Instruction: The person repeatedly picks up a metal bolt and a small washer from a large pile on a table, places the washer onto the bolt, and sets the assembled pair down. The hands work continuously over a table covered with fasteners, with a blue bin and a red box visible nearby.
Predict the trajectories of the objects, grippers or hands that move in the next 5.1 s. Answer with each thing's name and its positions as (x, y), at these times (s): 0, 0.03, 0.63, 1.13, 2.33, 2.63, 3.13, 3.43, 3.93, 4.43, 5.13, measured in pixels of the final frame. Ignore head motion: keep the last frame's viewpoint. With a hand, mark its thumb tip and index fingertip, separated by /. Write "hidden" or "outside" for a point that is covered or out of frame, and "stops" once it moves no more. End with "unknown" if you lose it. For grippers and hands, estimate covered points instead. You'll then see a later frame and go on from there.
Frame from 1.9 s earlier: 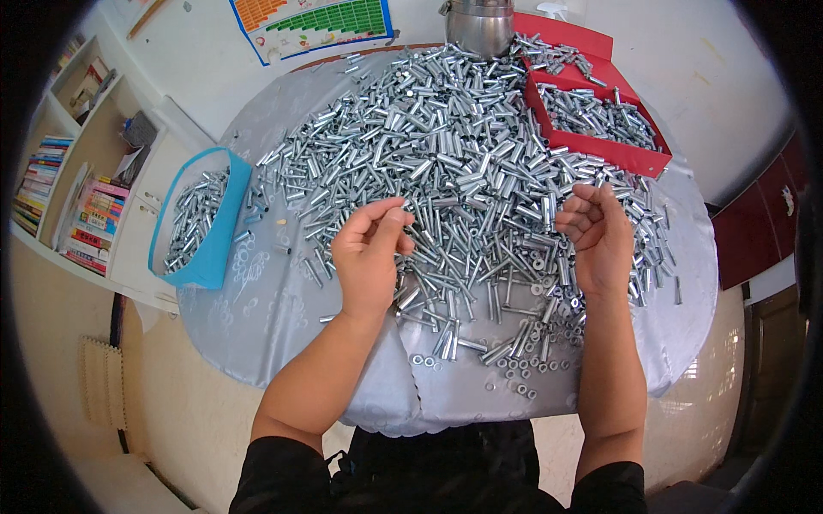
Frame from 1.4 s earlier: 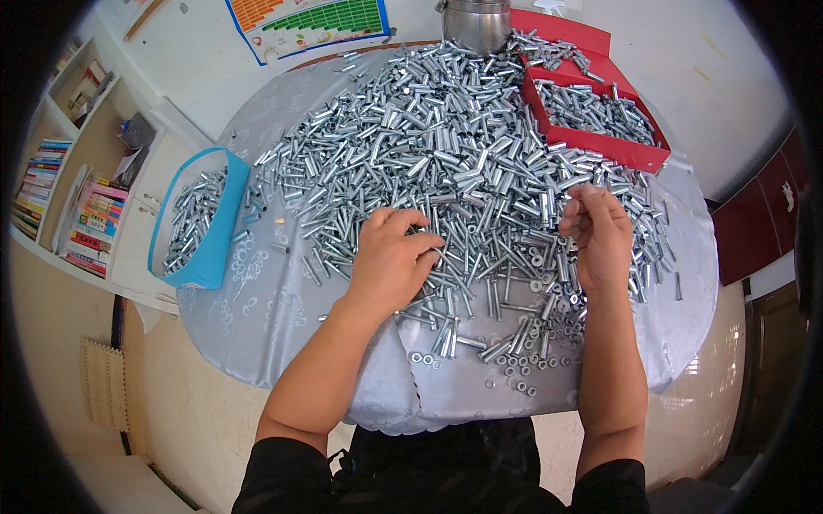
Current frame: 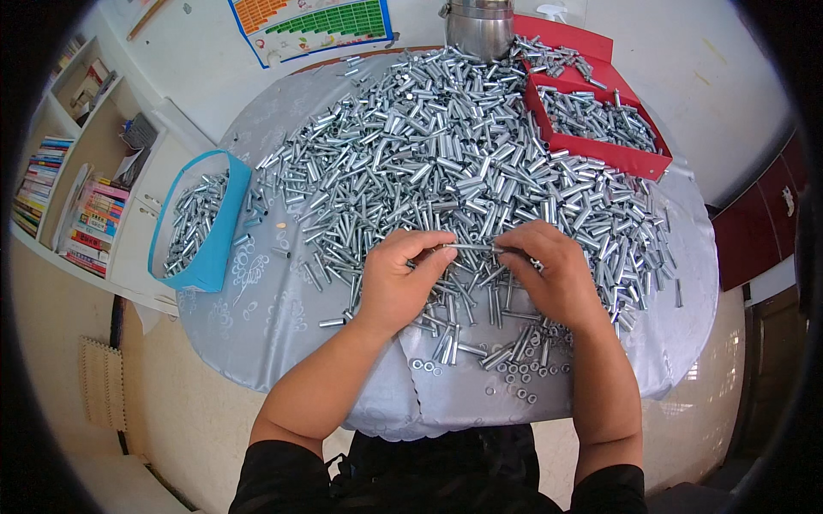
thin silver bolt: (460, 247) (460, 247) (468, 255) (466, 256) (467, 245) (469, 247) (470, 248) (470, 247) (470, 248) (476, 255) (477, 254)
silver metal sleeve: (503, 249) (503, 249) (488, 255) (475, 256) (469, 245) (470, 247) (471, 248) (473, 247) (471, 248) (476, 255) (477, 254)
left hand: (448, 256)/(448, 239) (448, 257)/(448, 239) (458, 264)/(458, 248) (462, 266)/(467, 244) (452, 253)/(457, 237) (454, 252)/(460, 238) (454, 253)/(460, 239) (454, 253)/(461, 239) (454, 254)/(461, 239) (456, 258)/(465, 243) (457, 256)/(466, 245)
right hand: (511, 259)/(507, 243) (511, 258)/(507, 243) (502, 263)/(497, 246) (497, 262)/(498, 254) (545, 292)/(551, 290) (551, 299)/(557, 297) (550, 290)/(553, 291) (536, 269)/(541, 269) (522, 302)/(525, 296) (523, 251)/(518, 258) (513, 246)/(502, 248)

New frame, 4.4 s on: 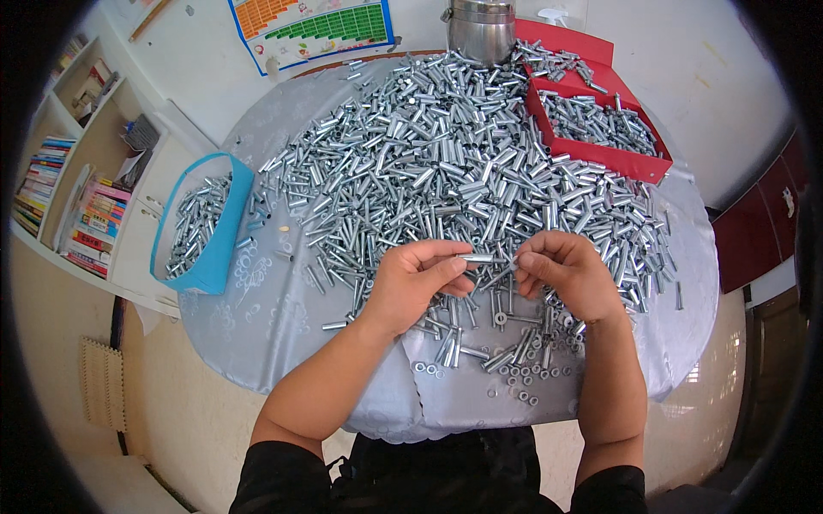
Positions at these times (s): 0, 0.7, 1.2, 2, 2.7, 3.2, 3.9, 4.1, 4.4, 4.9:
thin silver bolt: (478, 258) (479, 257) (478, 257) (476, 261) (469, 243) (468, 244) (478, 254) (478, 259) (475, 247) (452, 227)
silver metal sleeve: (478, 258) (479, 257) (479, 257) (479, 261) (468, 243) (467, 244) (478, 254) (479, 259) (474, 247) (452, 227)
small silver washer: (514, 262) (504, 257) (497, 257) (494, 261) (482, 242) (481, 243) (493, 253) (495, 259) (489, 246) hidden
left hand: (459, 261)/(467, 246) (459, 260)/(468, 249) (459, 260)/(467, 248) (459, 262)/(468, 250) (446, 248)/(456, 235) (445, 250)/(456, 237) (456, 258)/(465, 246) (457, 261)/(469, 249) (448, 250)/(460, 238) (429, 234)/(439, 222)
right hand: (525, 254)/(520, 261) (515, 250)/(504, 252) (509, 258)/(503, 249) (502, 267)/(497, 257) (497, 349)/(493, 344) (504, 311)/(501, 304) (505, 263)/(508, 250) (501, 270)/(504, 256) (503, 269)/(505, 253) (492, 320)/(486, 309)

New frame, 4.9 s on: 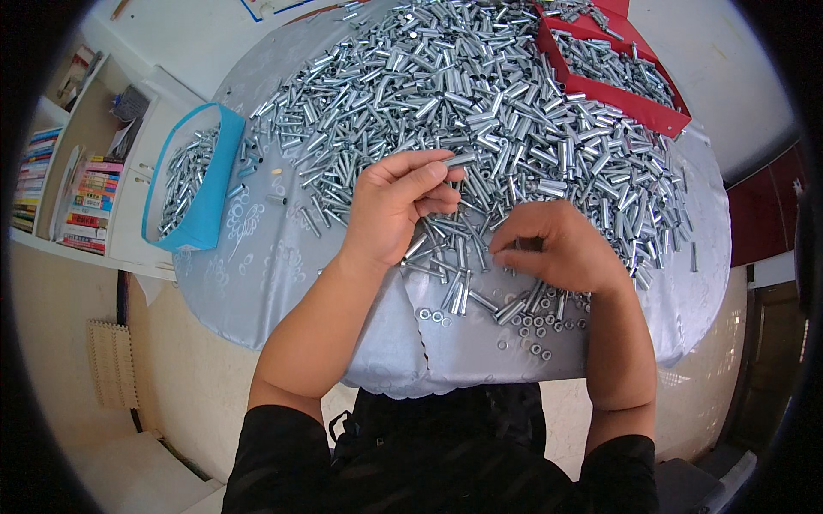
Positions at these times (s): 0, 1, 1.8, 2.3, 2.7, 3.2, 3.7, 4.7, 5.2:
thin silver bolt: (460, 159) (450, 158) (483, 187) (487, 187) (488, 191) (489, 190) (486, 193) hidden hidden
silver metal sleeve: (460, 159) (450, 158) (482, 187) (485, 187) (487, 191) (488, 190) (485, 193) hidden hidden
left hand: (435, 166)/(446, 154) (430, 167)/(441, 154) (461, 192)/(470, 178) (461, 192)/(472, 177) (464, 197)/(474, 181) (464, 195)/(474, 181) (465, 196)/(474, 182) (428, 166)/(427, 141) (430, 168)/(434, 159)
right hand: (505, 263)/(498, 250) (491, 280)/(489, 265) (518, 195)/(514, 182) (525, 173)/(519, 187) (515, 197)/(516, 193) (520, 190)/(515, 197) (515, 194)/(512, 196) (649, 127)/(606, 113) (626, 136)/(602, 140)

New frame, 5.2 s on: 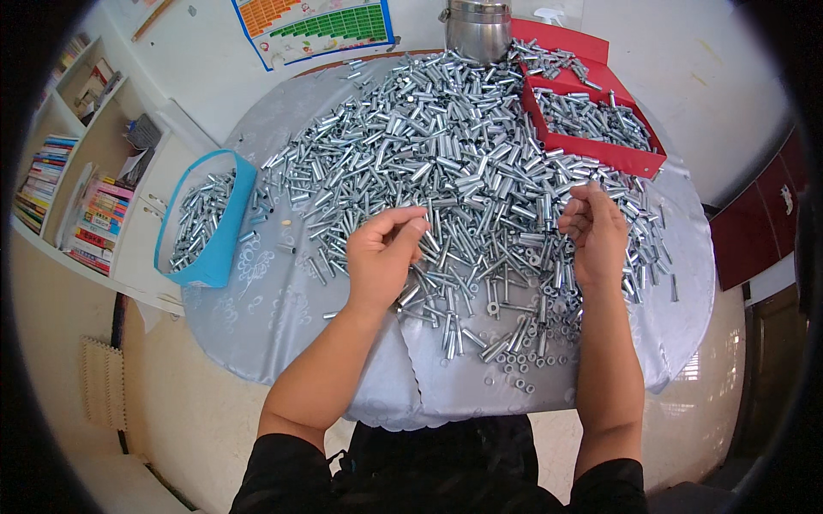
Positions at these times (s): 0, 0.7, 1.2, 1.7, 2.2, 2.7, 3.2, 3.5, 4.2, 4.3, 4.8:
thin silver bolt: hidden hidden (468, 235) (451, 226) (449, 224) (449, 223) (445, 218) (441, 218) (451, 227) (452, 228) (461, 239)
silver metal sleeve: (475, 338) (475, 338) (475, 338) (475, 338) (475, 338) (475, 338) (475, 338) (485, 310) (507, 237) (513, 238) (499, 241)
left hand: (423, 226)/(427, 218) (448, 285)/(458, 281) (466, 246)/(477, 221) (436, 229)/(443, 219) (434, 229)/(443, 217) (433, 227)/(442, 215) (427, 223)/(436, 213) (424, 221)/(432, 211) (434, 233)/(443, 220) (436, 234)/(444, 220) (450, 244)/(460, 231)
right hand: (598, 186)/(576, 192) (573, 190)/(558, 199) (568, 193)/(556, 204) (548, 224)/(547, 219) (510, 279)/(506, 268) (515, 292)/(511, 281) (491, 338)/(496, 324) (488, 336)/(489, 323) (515, 237)/(508, 219) (512, 239)/(506, 220) (505, 249)/(501, 234)

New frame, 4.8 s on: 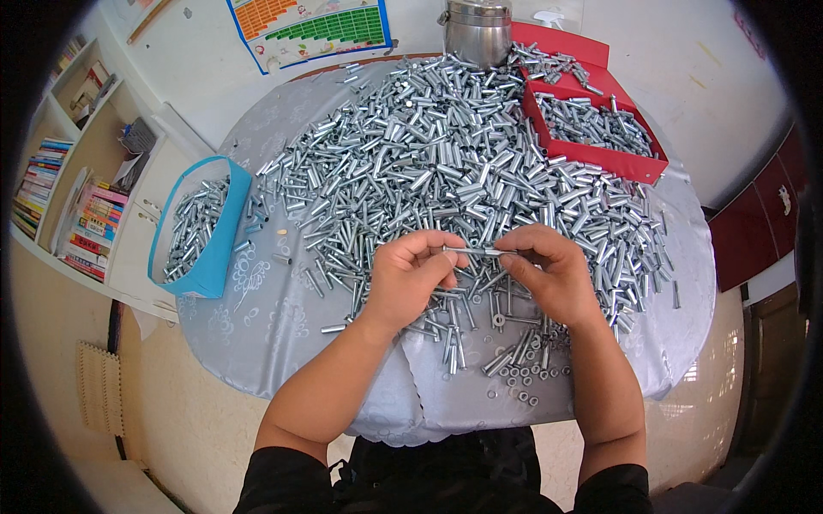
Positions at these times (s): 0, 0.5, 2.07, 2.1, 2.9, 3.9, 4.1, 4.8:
flat silver washer: (499, 320) (499, 320) (500, 246) (499, 246) (482, 232) (498, 256) stops
thin silver bolt: (463, 251) (479, 255) (475, 248) (475, 248) (465, 234) (480, 254) stops
silver metal sleeve: (503, 253) (485, 253) (477, 248) (476, 248) (465, 235) (480, 254) stops
left hand: (452, 256)/(462, 242) (468, 262)/(480, 243) (458, 256)/(467, 241) (458, 256)/(467, 241) (449, 244)/(458, 231) (462, 259)/(471, 246) stops
right hand: (508, 260)/(504, 245) (508, 257)/(510, 250) (508, 256)/(508, 250) (508, 256)/(508, 251) (509, 282)/(509, 278) (515, 248)/(515, 247) (517, 245)/(513, 248) (510, 252)/(507, 248)

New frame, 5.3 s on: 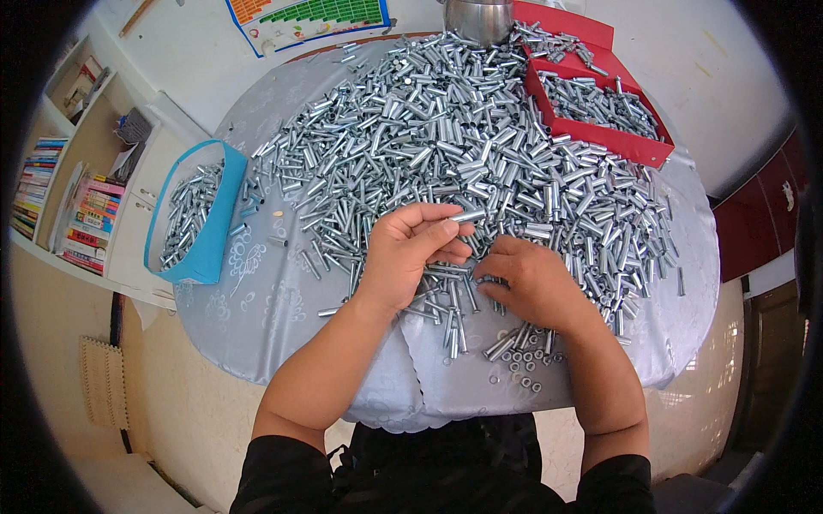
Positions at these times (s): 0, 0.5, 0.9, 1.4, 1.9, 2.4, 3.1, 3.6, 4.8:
flat silver washer: (484, 213) (486, 216) (496, 224) (497, 225) (503, 235) (503, 233) (499, 231) (502, 233) hidden
thin silver bolt: (467, 216) (471, 219) (478, 225) (480, 227) (485, 237) (484, 234) (481, 233) (484, 233) hidden
silver metal sleeve: (467, 216) (471, 219) (478, 225) (480, 227) (485, 237) (484, 234) (481, 233) (484, 233) hidden
left hand: (449, 222)/(459, 211) (449, 224)/(459, 213) (459, 232)/(469, 217) (460, 234)/(469, 220) (468, 243)/(477, 229) (466, 240)/(475, 227) (464, 239)/(474, 225) (465, 242)/(472, 227) (434, 214)/(436, 194)
right hand: (490, 289)/(486, 276) (490, 280)/(490, 271) (510, 231)/(511, 222) (506, 234)/(503, 218) (516, 226)/(515, 236) (513, 220)/(509, 236) (510, 235)/(510, 231) (510, 232)/(506, 240) (626, 174)/(584, 178)

